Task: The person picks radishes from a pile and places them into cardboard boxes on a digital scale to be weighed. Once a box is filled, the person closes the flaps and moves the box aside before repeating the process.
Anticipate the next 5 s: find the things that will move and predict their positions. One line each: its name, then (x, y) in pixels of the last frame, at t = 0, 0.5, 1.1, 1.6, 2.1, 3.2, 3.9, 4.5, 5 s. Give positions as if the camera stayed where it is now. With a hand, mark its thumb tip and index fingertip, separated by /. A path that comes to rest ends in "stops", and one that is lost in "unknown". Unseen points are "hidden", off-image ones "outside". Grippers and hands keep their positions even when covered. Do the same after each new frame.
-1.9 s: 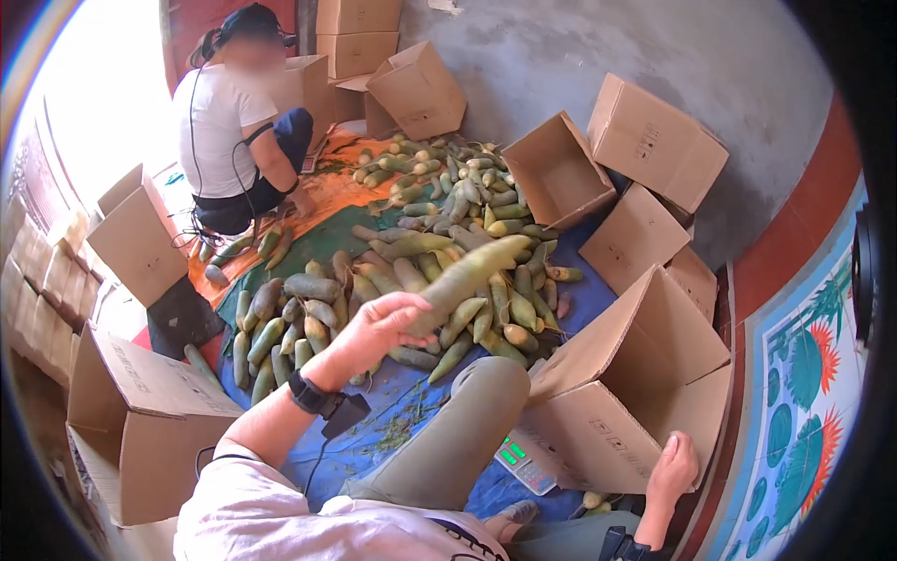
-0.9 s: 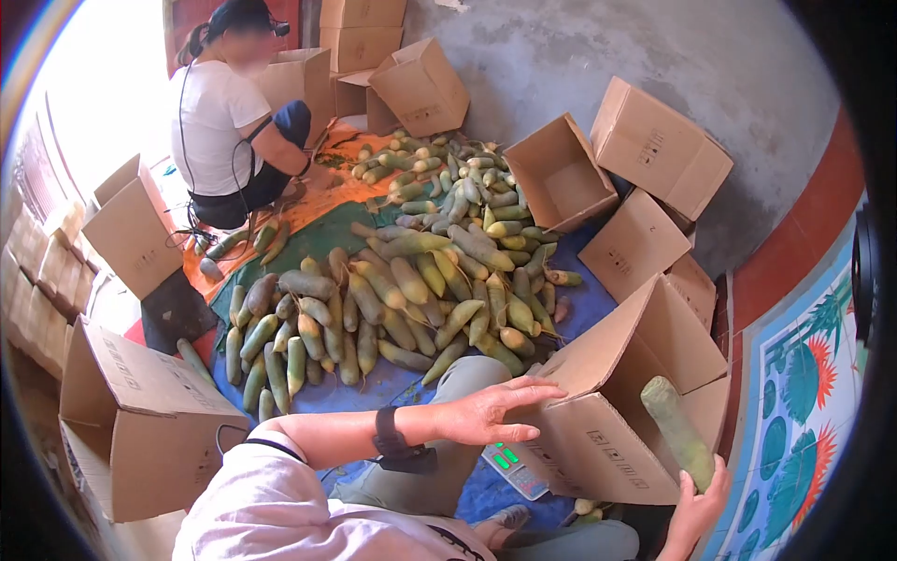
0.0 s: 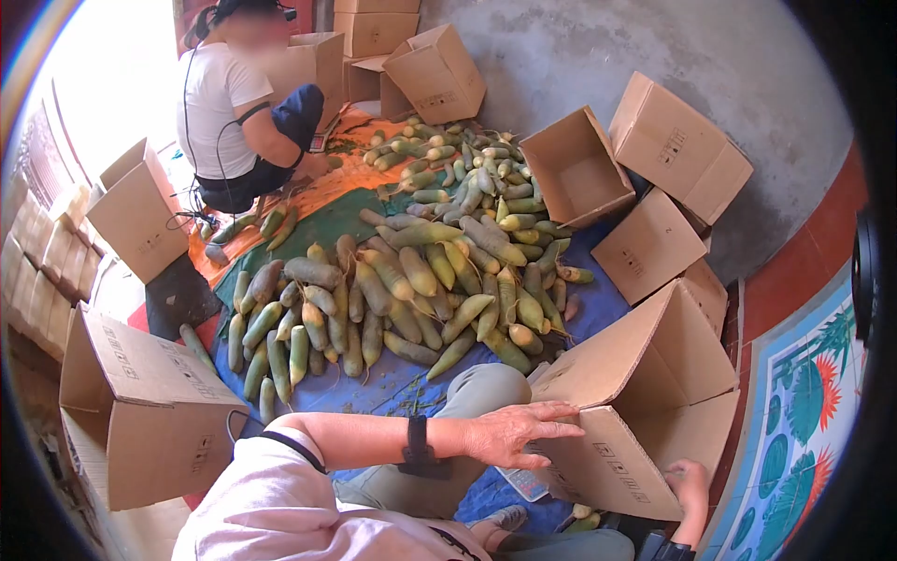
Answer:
plump grey-green radish: (418, 271) (418, 271) (418, 271) (418, 271) (418, 271) (418, 271) (419, 262) (401, 311) (376, 391)
right hand: (668, 479)/(671, 471) (688, 469)/(680, 475) (676, 480)/(669, 480) stops

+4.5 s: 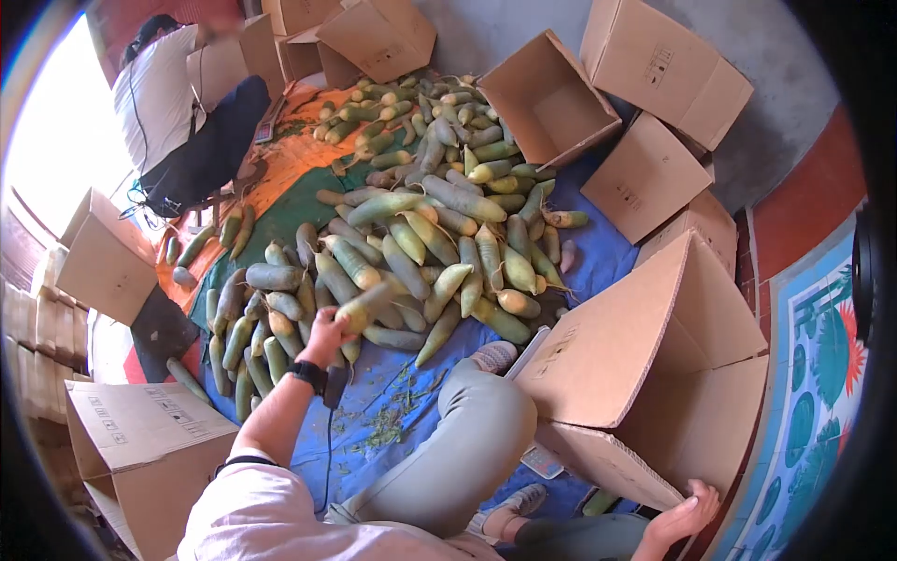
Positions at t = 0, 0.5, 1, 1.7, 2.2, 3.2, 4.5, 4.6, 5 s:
plump grey-green radish: (364, 306) (358, 395) (367, 399) outside (716, 492) hidden hidden hidden hidden
curved pale green radish: (444, 290) (444, 290) (444, 290) (444, 290) (444, 290) (444, 290) (447, 315) (430, 318) (402, 339)
left hand: (348, 315)/(339, 309) (356, 386)/(340, 376) (376, 402)/(366, 391) outside/(531, 526) (521, 509)/(551, 453) (479, 412)/(496, 408) (447, 321)/(454, 304) (436, 331)/(439, 318) (375, 325)/(376, 324)
right hand: (697, 495)/(694, 487) (696, 492)/(692, 487) (695, 493)/(691, 486) outside (707, 504)/(738, 491) (702, 477)/(692, 479) stops

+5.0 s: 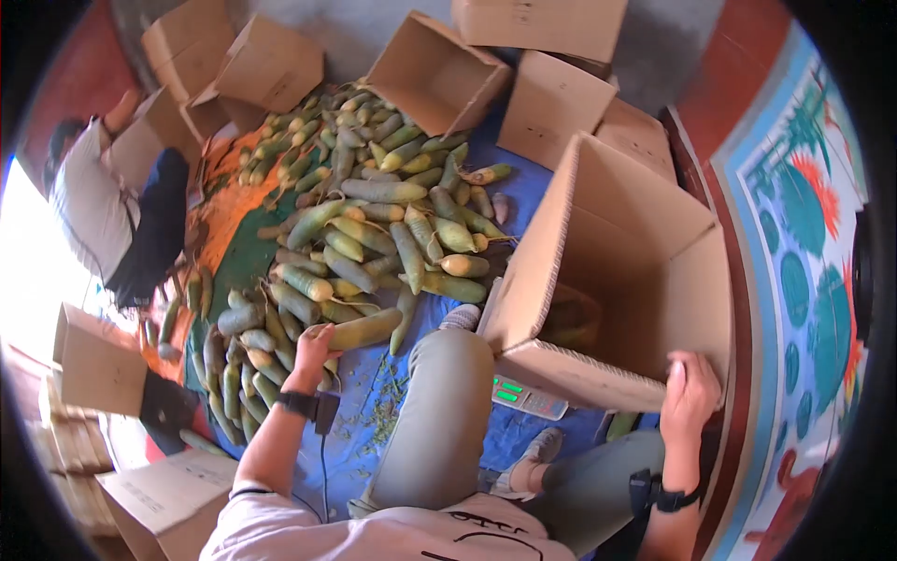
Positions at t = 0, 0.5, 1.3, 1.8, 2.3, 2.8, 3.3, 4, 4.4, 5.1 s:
curved pale green radish: (362, 331) (488, 313) (696, 367) hidden hidden hidden hidden hidden hidden hidden
green radish with yellow tip: (304, 282) (304, 282) (304, 282) (304, 282) (304, 282) (304, 282) (304, 282) (331, 372) (333, 268) (643, 263)
left hand: (330, 325)/(333, 325) (341, 320)/(383, 310) (515, 399)/(518, 331) (512, 406)/(519, 337) (410, 332)/(410, 298) (332, 326)/(324, 321) (343, 301)/(345, 301) (315, 341)/(323, 348) (291, 319)/(311, 339) (708, 299)/(698, 334)
right hand: (678, 362)/(676, 360) (662, 422)/(714, 386) (697, 367)/(719, 350) (691, 357)/(694, 355) (693, 355)/(684, 354) (701, 363)/(693, 355) (711, 367)/(701, 359) (689, 361)/(686, 358) (686, 364)/(690, 375) (687, 374)/(689, 385)

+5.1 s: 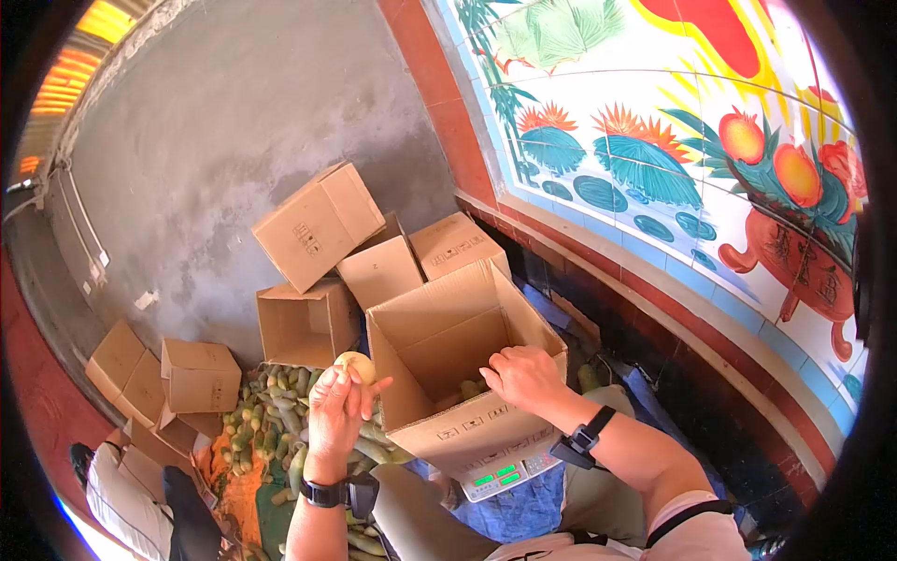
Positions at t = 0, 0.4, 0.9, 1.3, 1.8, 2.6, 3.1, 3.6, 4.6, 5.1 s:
green radish with yellow tip: (353, 372) (427, 378) hidden hidden hidden hidden hidden hidden hidden hidden
left hand: (342, 370)/(357, 381) (397, 367)/(411, 378) (402, 419)/(407, 415) (335, 527)/(340, 525) (379, 552)/(388, 551) (399, 530)/(401, 530) (401, 534)/(400, 534) (416, 549)/(418, 550) outside outside
right hand: (486, 372)/(503, 372) (488, 373)/(505, 374) (490, 369)/(505, 370) (485, 367)/(501, 368) (492, 373)/(505, 371) (615, 376)/(621, 375) (610, 393)/(612, 385) (601, 398)/(599, 389) (586, 403)/(586, 396) (584, 403)/(586, 394)

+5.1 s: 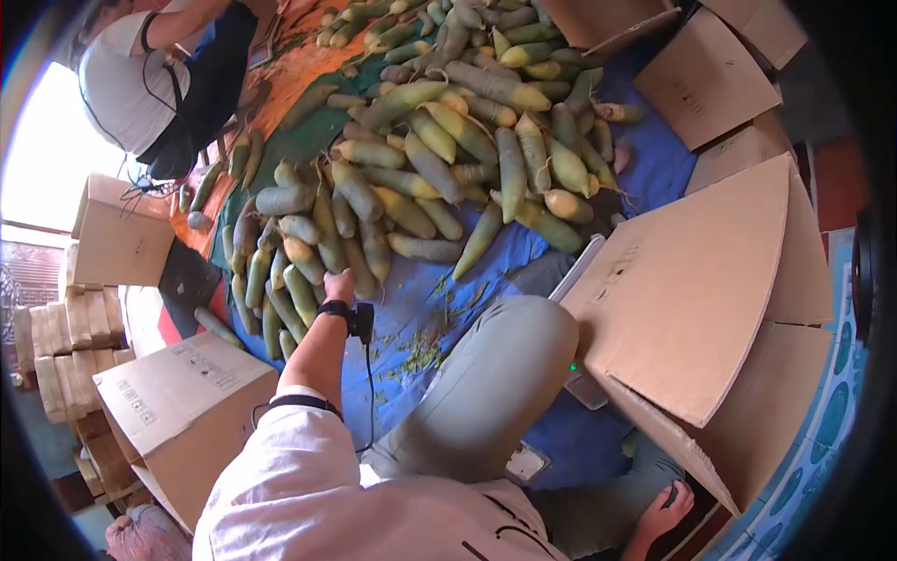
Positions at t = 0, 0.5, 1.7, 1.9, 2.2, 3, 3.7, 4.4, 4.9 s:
long dark green radish: (329, 238) (333, 230) (819, 425) (749, 482) (732, 462) hidden hidden hidden hidden
left hand: (352, 283)/(344, 274) (359, 249)/(361, 259) (759, 450)/(772, 386) (747, 450)/(776, 408) (722, 435)/(739, 408) (369, 273)/(369, 270) (317, 283)/(305, 268) (292, 248)/(293, 239) (294, 273)/(291, 272)
right hand: (671, 490)/(679, 484) (674, 485)/(681, 483) (663, 504)/(672, 503) (664, 503)/(673, 501) (664, 504)/(673, 501) (665, 498)/(674, 494) (669, 492)/(676, 486) stops

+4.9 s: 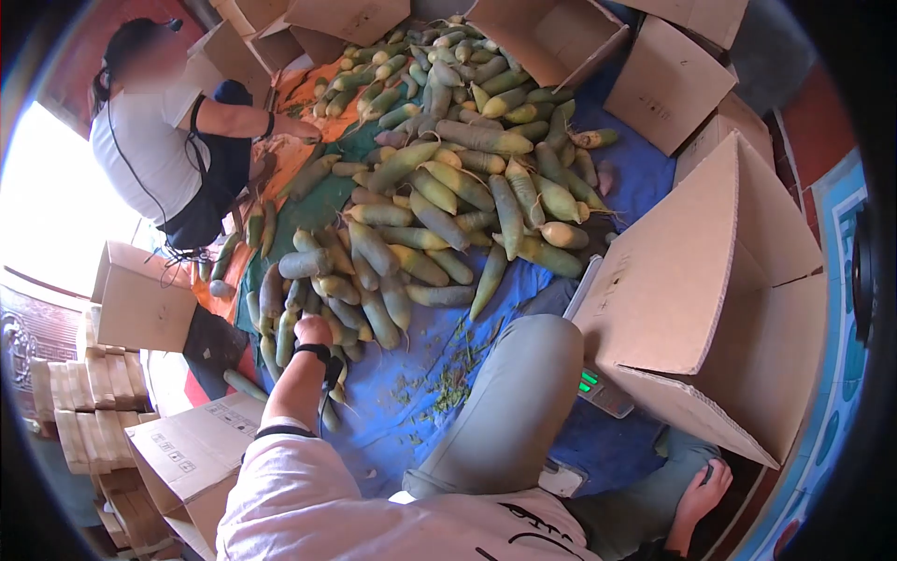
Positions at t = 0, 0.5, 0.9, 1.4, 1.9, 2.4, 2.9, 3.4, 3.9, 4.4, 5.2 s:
green radish with orange end: (324, 321) (378, 404) (410, 345) (795, 346) (717, 381) hidden hidden hidden hidden hidden hidden
left hand: (322, 329)/(319, 329) (362, 401)/(359, 400) (393, 342)/(386, 348) (762, 305)/(733, 329) (737, 367)/(728, 359) (729, 394)/(734, 385) (414, 324)/(415, 320) (396, 361)/(389, 356) (397, 345)/(375, 333) (397, 334)/(378, 330) (396, 337)/(386, 338)
right hand: (707, 469)/(714, 462) (706, 475)/(714, 468) (705, 480)/(713, 474) (706, 480)/(713, 476) (706, 480)/(712, 477) (707, 479)/(712, 475) (706, 476)/(712, 471) (705, 471)/(711, 466) (707, 477)/(712, 473) (706, 492)/(713, 489) (707, 485)/(714, 483)

